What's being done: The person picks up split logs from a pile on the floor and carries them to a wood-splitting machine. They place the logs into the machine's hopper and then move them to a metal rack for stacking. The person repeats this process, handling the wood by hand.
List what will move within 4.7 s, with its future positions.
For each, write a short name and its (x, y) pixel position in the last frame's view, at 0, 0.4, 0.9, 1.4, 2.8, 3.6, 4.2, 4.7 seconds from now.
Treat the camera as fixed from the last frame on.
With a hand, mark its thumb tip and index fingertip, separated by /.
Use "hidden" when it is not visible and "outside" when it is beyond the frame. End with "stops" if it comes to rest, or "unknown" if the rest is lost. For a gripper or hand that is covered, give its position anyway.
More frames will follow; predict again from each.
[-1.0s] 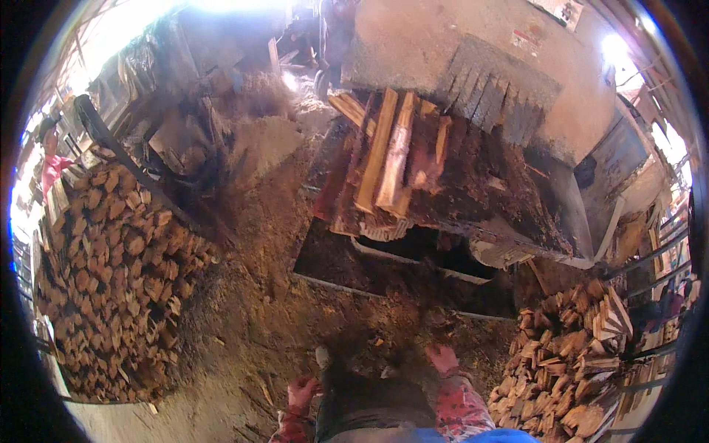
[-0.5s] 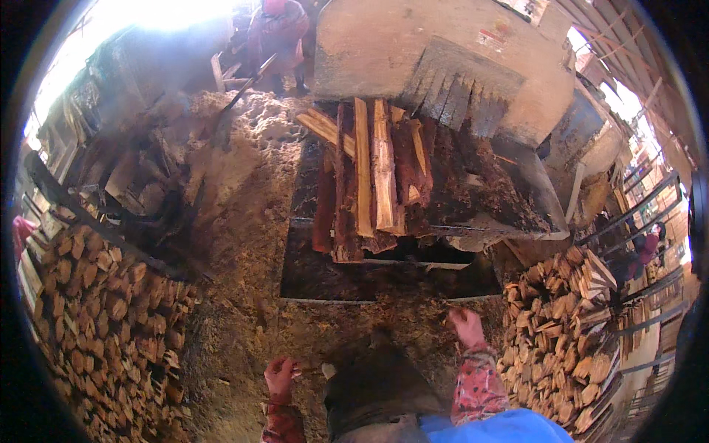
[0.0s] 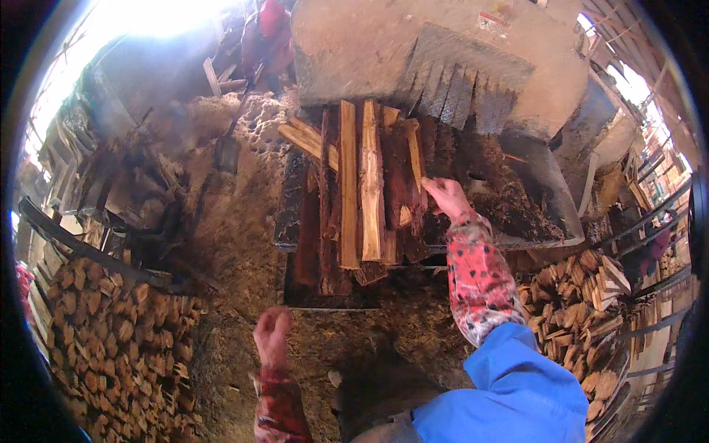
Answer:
bundle of bark-edged wood slabs: (354, 190) (354, 190) (355, 186) (357, 187) (375, 236) (368, 279) outside outside
single thin wood slab with bark: (417, 177) (437, 180) (403, 163) (403, 165) hidden hidden hidden hidden
left hand: (284, 315)/(283, 310) (298, 241)/(289, 239) (315, 224)/(299, 225) (334, 228)/(299, 219) (354, 264)/(337, 260) (370, 337)/(340, 326) outside unknown
right hand: (427, 185)/(429, 191) (449, 211)/(446, 208) (403, 177)/(403, 186) (382, 187)/(397, 186) (413, 244)/(407, 248) (415, 289)/(404, 275) outside/(514, 424) outside

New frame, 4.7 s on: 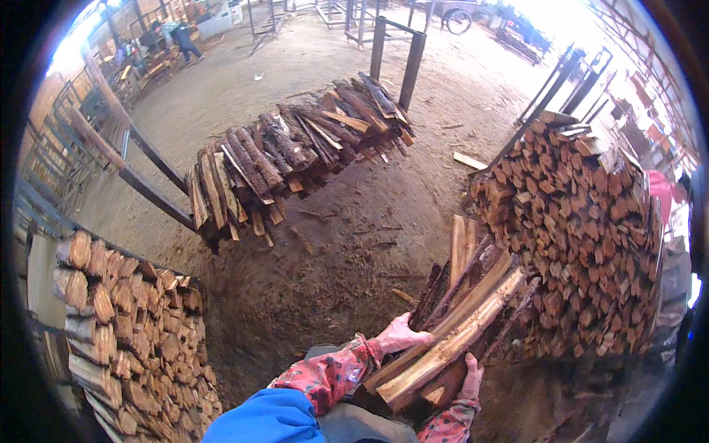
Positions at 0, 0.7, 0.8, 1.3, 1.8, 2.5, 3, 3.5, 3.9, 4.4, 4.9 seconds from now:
bundle of bark-edged wood slabs: (460, 321) (422, 244) (416, 234) (397, 192) (369, 138) (346, 130) (312, 114) (303, 95) hidden hidden hidden
left hand: (434, 338)/(429, 317) (405, 262)/(391, 256) (400, 248)/(388, 243) (379, 192)/(373, 197) (359, 145)/(352, 157) (337, 141)/(334, 154) (309, 110)/(304, 116) (315, 147)/(315, 160) (312, 240)/(320, 247) (300, 354)/(310, 355) outside
right hand: (473, 356)/(468, 351) (455, 268)/(454, 269) (450, 256)/(449, 258) (427, 208)/(429, 216) (399, 143)/(400, 150) (367, 128)/(371, 137) (335, 112)/(341, 119) (323, 143)/(322, 144) (328, 193)/(327, 196) (280, 253)/(279, 257) (243, 435)/(245, 431)

